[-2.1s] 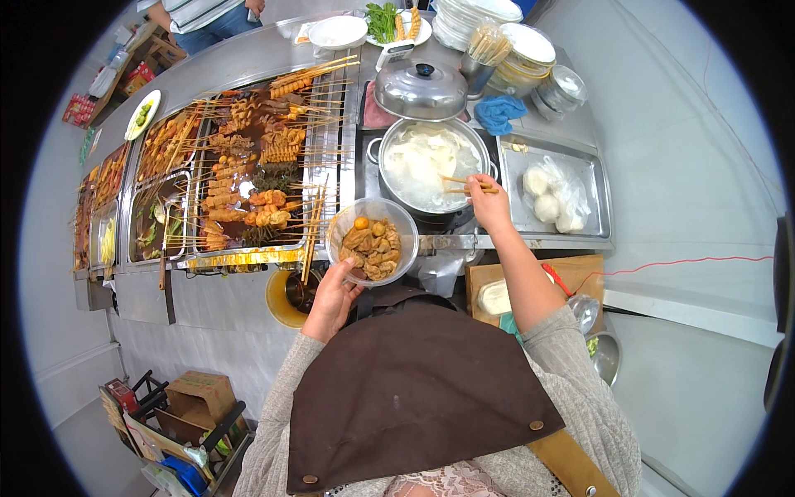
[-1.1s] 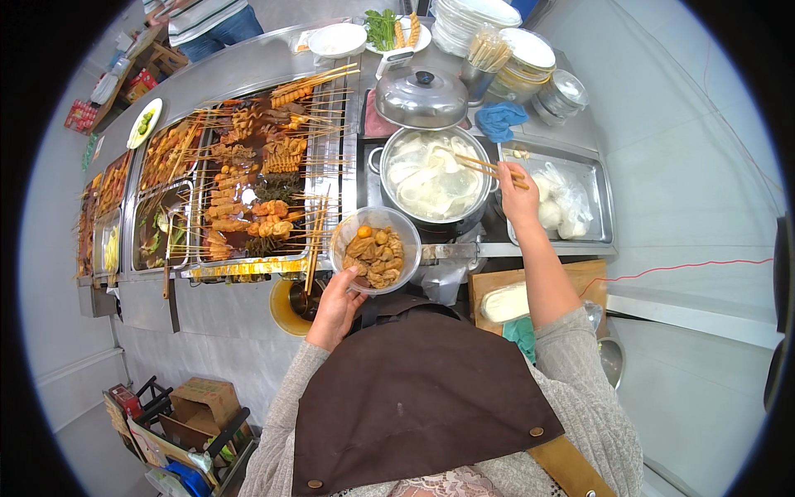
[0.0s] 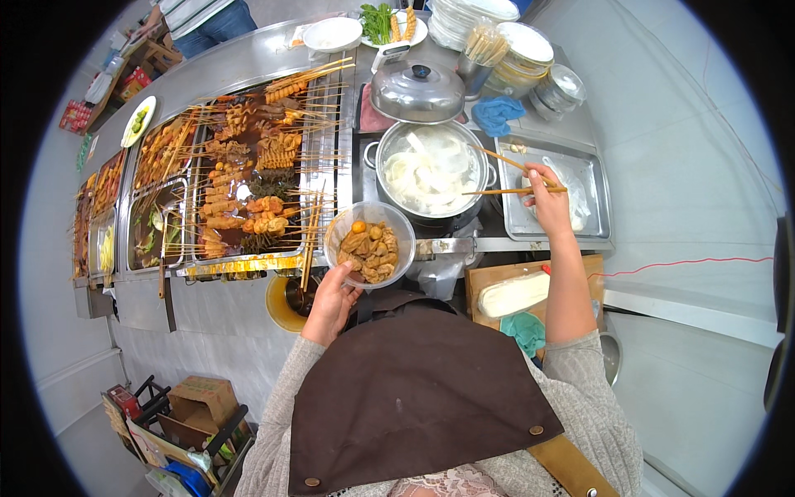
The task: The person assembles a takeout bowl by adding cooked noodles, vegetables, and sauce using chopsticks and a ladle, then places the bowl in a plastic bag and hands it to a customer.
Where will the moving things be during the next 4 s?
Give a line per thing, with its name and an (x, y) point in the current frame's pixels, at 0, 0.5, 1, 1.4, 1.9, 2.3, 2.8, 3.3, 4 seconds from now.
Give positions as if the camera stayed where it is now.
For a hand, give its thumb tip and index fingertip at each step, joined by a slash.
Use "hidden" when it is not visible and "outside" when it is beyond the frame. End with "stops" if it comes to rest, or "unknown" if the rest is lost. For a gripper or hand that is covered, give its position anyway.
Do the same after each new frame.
pair of long wooden chopsticks: (515, 178) (468, 170) (463, 179) (470, 204) (465, 212) (469, 211) (464, 168) (474, 197) (467, 208)
right hand: (533, 172)/(526, 166) (483, 161)/(473, 159) (490, 166)/(478, 169) (496, 189)/(485, 194) (485, 200)/(475, 204) (494, 201)/(483, 203) (476, 166)/(470, 165) (486, 189)/(479, 191) (489, 205)/(481, 204)

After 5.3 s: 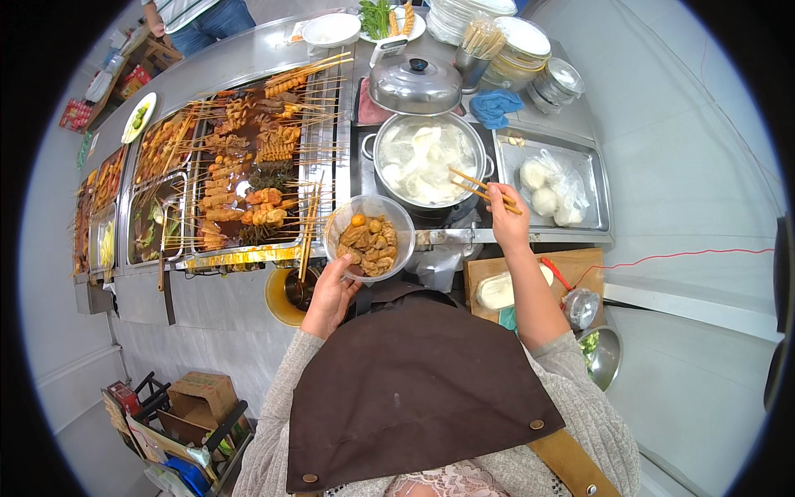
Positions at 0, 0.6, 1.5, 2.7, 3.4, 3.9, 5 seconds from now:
clear plastic takeout bowl: (369, 237) (368, 238) (368, 239) (367, 241) (366, 225) (368, 219) (369, 217)
pair of long wooden chopsticks: (484, 191) (511, 192) (459, 199) (501, 156) (455, 159) (472, 191) (498, 183)
wide white noodles: (429, 160) (429, 161) (427, 158) (428, 158) (425, 162) (427, 165) (387, 197)
left hand: (345, 256)/(352, 258) (344, 256)/(352, 257) (344, 256)/(352, 258) (343, 258)/(350, 259) (347, 242)/(349, 243) (348, 230)/(352, 234) (344, 218)/(350, 228)
right hand: (493, 187)/(488, 188) (527, 189)/(519, 187) (481, 193)/(474, 194) (508, 145)/(503, 140) (466, 142)/(456, 149) (498, 178)/(487, 184) (531, 171)/(518, 170)

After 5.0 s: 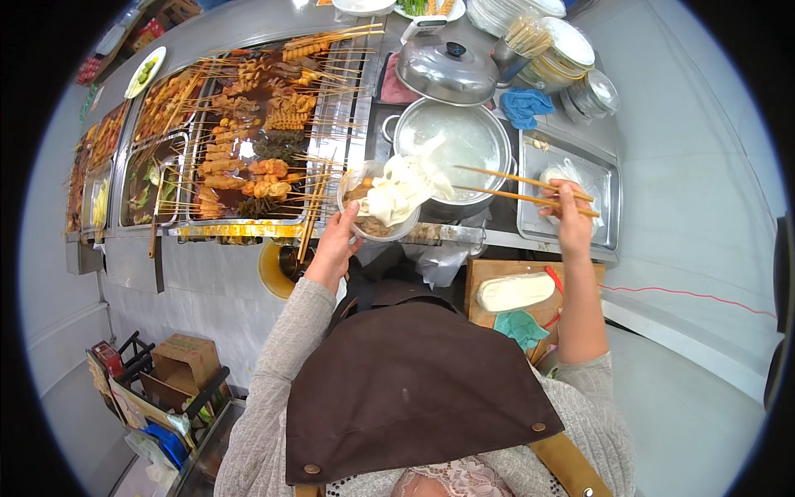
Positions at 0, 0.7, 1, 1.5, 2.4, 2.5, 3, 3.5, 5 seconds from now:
clear plastic takeout bowl: (379, 203) (377, 201) (378, 200) (378, 202) (377, 201) (376, 202) (374, 209) (382, 211) (260, 361)
pair of long wooden chopsticks: (522, 190) (486, 181) (483, 189) (502, 196) (450, 203) (433, 222) (469, 201) (529, 226) (408, 242)
wide white noodles: (404, 186) (399, 186) (397, 188) (389, 194) (382, 199) (380, 200) (376, 209) (384, 211) (261, 363)
left hand: (353, 201)/(357, 210) (352, 201)/(354, 206) (352, 200)/(353, 205) (349, 201)/(354, 204) (349, 201)/(352, 204) (349, 202)/(352, 203) (344, 213)/(349, 211) (348, 214)/(364, 209) (241, 390)/(254, 365)
right hand: (559, 184)/(544, 180) (516, 172)/(505, 175) (513, 180)/(501, 181) (536, 192)/(520, 188) (484, 192)/(472, 195) (461, 211)/(453, 214) (507, 199)/(493, 198) (577, 252)/(567, 245) (452, 230)/(444, 225)

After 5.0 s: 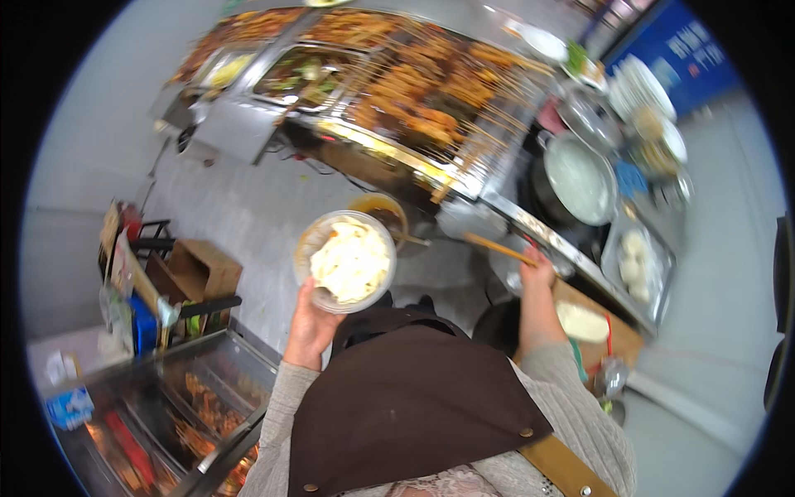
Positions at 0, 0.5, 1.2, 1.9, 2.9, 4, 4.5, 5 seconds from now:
clear plastic takeout bowl: (345, 261) (248, 231) (199, 183) (217, 125) (234, 111) stops
pair of long wooden chopsticks: (501, 248) (357, 142) (289, 76) (321, 86) (296, 82) (292, 84) (308, 75) (304, 77)
wide white noodles: (349, 261) (250, 229) (200, 182) (218, 125) (235, 111) stops
green lettuce leaves: (311, 82) (311, 82) (311, 82) (298, 87) (298, 69) (289, 75) (293, 74) (285, 77)
left hand: (307, 278)/(330, 266) (222, 250)/(243, 239) (179, 197)/(196, 191) (196, 129)/(211, 132) (217, 109)/(231, 115) stops
right hand: (543, 253)/(536, 247) (409, 127)/(391, 131) (292, 71)/(294, 69) (338, 80)/(334, 84) (299, 80)/(304, 82) (297, 80)/(301, 83) (311, 73)/(316, 76) (310, 73)/(314, 76)

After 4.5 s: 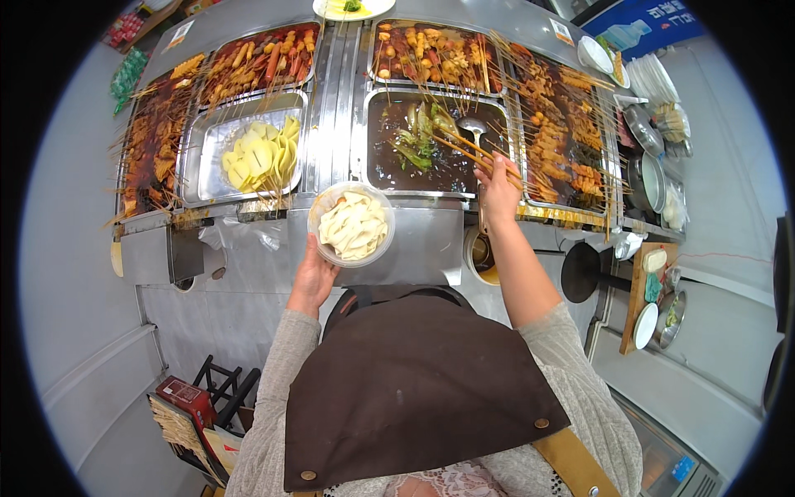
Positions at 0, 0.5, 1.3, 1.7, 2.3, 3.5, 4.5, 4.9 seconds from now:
pair of long wooden chopsticks: (477, 154) (481, 160) (525, 171) (539, 188) (503, 162) (475, 156) (497, 172) (498, 148)
green lettuce leaves: (416, 142) (412, 150) (412, 151) (412, 151) (417, 151) (414, 164) (424, 155) (426, 147)
right hand: (498, 157)/(491, 155) (506, 162)/(498, 159) (535, 162)/(531, 168) (567, 195)/(560, 194) (519, 160)/(512, 160) (501, 158)/(494, 158) (513, 167)/(505, 167) (521, 146)/(515, 148)

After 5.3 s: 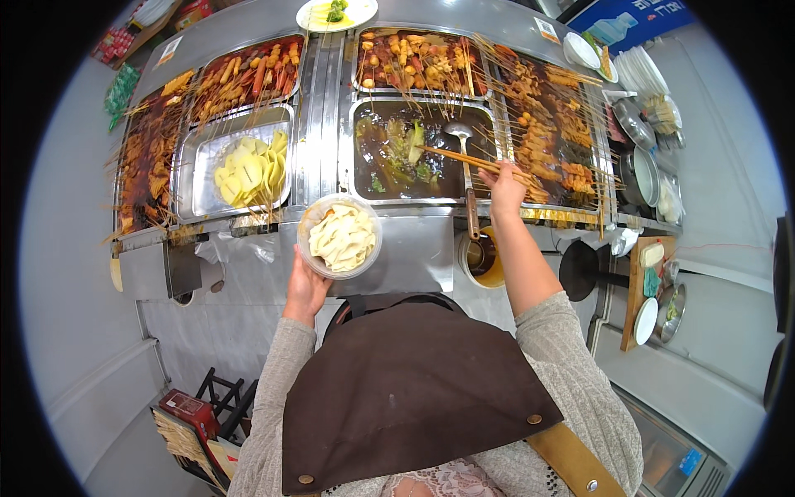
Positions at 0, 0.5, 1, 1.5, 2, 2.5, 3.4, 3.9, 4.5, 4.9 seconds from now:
clear plastic takeout bowl: (339, 236) (339, 236) (341, 236) (341, 237) (344, 237) (345, 238) (341, 229) (361, 187) (380, 199) (379, 200)
pair of long wooden chopsticks: (478, 163) (455, 176) (461, 171) (492, 189) (452, 169) (430, 157) (470, 176) (495, 163) (451, 198) (468, 173)
wide white noodles: (342, 237) (342, 237) (344, 237) (344, 238) (345, 237) (346, 238) (343, 230) (359, 189) (384, 215) (387, 213)
green lettuce leaves: (397, 154) (395, 164) (387, 164) (385, 167) (386, 166) (388, 163) (399, 161) (403, 137) (369, 191) (367, 188)
left hand: (295, 247)/(321, 236) (296, 247)/(322, 237) (296, 246)/(322, 236) (296, 247)/(323, 237) (305, 250)/(326, 241) (309, 250)/(327, 243) (314, 247)/(324, 239) (338, 205)/(342, 203) (356, 215)/(360, 214) (348, 216)/(355, 216)
right hand: (506, 160)/(498, 163) (474, 168)/(469, 170) (486, 168)/(479, 168) (507, 179)/(501, 182) (484, 167)/(475, 166) (448, 147)/(440, 149) (501, 176)/(490, 178) (537, 169)/(523, 170) (487, 183)/(472, 187) (520, 173)/(504, 173)

